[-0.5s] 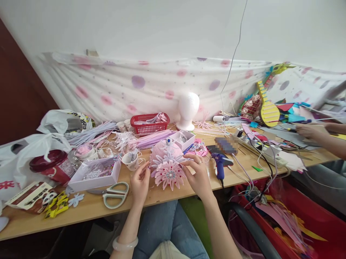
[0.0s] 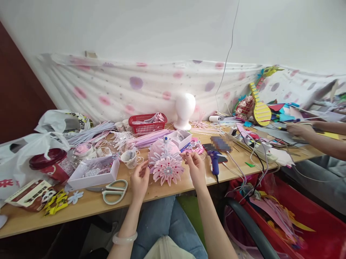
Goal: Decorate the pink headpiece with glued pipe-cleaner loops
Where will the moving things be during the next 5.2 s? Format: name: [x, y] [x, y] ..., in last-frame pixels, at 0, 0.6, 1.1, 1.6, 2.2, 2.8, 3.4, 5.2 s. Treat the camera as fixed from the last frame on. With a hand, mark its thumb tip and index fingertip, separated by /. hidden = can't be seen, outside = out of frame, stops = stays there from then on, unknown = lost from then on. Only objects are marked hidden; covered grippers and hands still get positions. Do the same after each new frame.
left hand: [148, 168]/[148, 162] [148, 167]/[147, 163] [145, 165]/[148, 168] [148, 167]/[147, 169] [148, 168]/[148, 168] [148, 165]/[147, 161] [152, 160]/[156, 155] unknown
right hand: [186, 153]/[182, 158] [181, 153]/[182, 161] [201, 153]/[195, 170] [183, 160]/[184, 157] [187, 161]/[187, 171] [184, 162]/[184, 169] [176, 153]/[174, 151] [178, 158]/[180, 160]

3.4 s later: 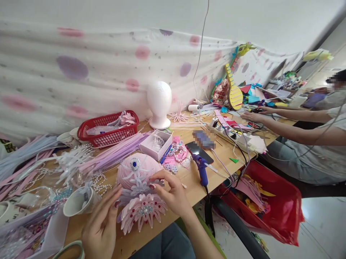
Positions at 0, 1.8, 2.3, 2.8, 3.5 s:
right hand: [153, 183]/[150, 180] [157, 184]/[160, 183] [157, 184]/[162, 189] [161, 183]/[162, 185] [180, 177]/[177, 187]

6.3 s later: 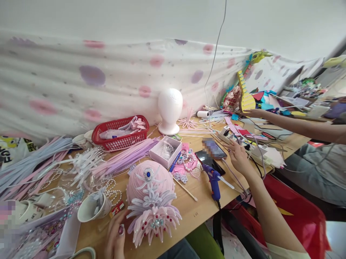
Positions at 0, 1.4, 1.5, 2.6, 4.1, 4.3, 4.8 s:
pale lavender pipe-cleaner loop: [136, 208] [136, 208] [136, 208] hidden [141, 200] [140, 199] [134, 197]
left hand: [120, 223]/[128, 211] [125, 224]/[131, 210] [125, 225]/[131, 210] outside/[103, 222] [134, 195]/[136, 198] [132, 196]/[135, 197] [124, 191]/[126, 194]

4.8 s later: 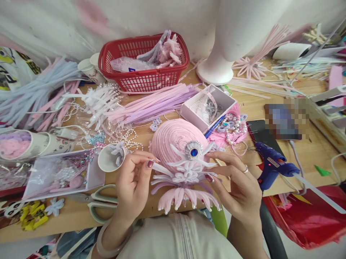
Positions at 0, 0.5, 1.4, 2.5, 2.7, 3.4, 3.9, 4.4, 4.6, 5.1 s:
pale lavender pipe-cleaner loop: [162, 170] [157, 177] [100, 201] [128, 185] [136, 189] outside hidden hidden hidden hidden
pale lavender pipe-cleaner loop: [208, 175] [205, 173] [207, 172] [221, 172] [222, 175] [273, 215] outside hidden hidden hidden
left hand: [149, 160]/[151, 165] [142, 158]/[148, 160] [86, 229]/[85, 215] [136, 178]/[125, 174] [135, 174]/[134, 180] unknown
right hand: [211, 175]/[208, 175] [211, 175]/[208, 177] [217, 176]/[213, 178] [239, 165]/[236, 173] [239, 161]/[236, 169] [327, 233]/[300, 223] unknown

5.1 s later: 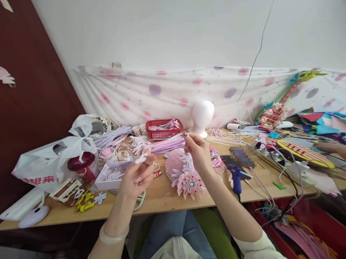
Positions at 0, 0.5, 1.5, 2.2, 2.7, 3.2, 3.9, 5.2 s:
pale lavender pipe-cleaner loop: [142, 158] hidden hidden hidden hidden [212, 166] [200, 170] [202, 170]
pale lavender pipe-cleaner loop: [187, 144] [153, 183] [158, 181] [158, 181] [158, 181] [158, 181] [176, 180] [175, 186]
left hand: [149, 158]/[144, 158] [92, 172]/[91, 176] [152, 164]/[160, 155] [157, 155]/[158, 162] [178, 169]/[185, 166] [164, 160]/[168, 156] [174, 168]/[176, 169] [175, 171]/[178, 172]
right hand: [183, 133]/[181, 139] [154, 170]/[155, 177] [216, 160]/[215, 156] [213, 162]/[210, 156] [190, 164]/[180, 160] [211, 161]/[213, 166] [206, 169]/[202, 170] [198, 170]/[198, 171]

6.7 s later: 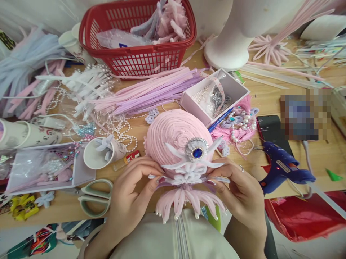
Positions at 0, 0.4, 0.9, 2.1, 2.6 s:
pale lavender pipe-cleaner loop: [220, 180] [219, 180] [217, 180] [200, 180] [199, 183]
pale lavender pipe-cleaner loop: [158, 178] [157, 178] [156, 179] [159, 178] [148, 174]
left hand: [157, 173]/[160, 179] [159, 174]/[162, 180] [159, 173]/[159, 179] [154, 171]/[160, 175] [147, 166]/[148, 174]
right hand: [209, 177]/[209, 181] [208, 178]/[208, 181] [206, 179]/[206, 180] [190, 152]/[177, 132] [191, 153]/[177, 132]

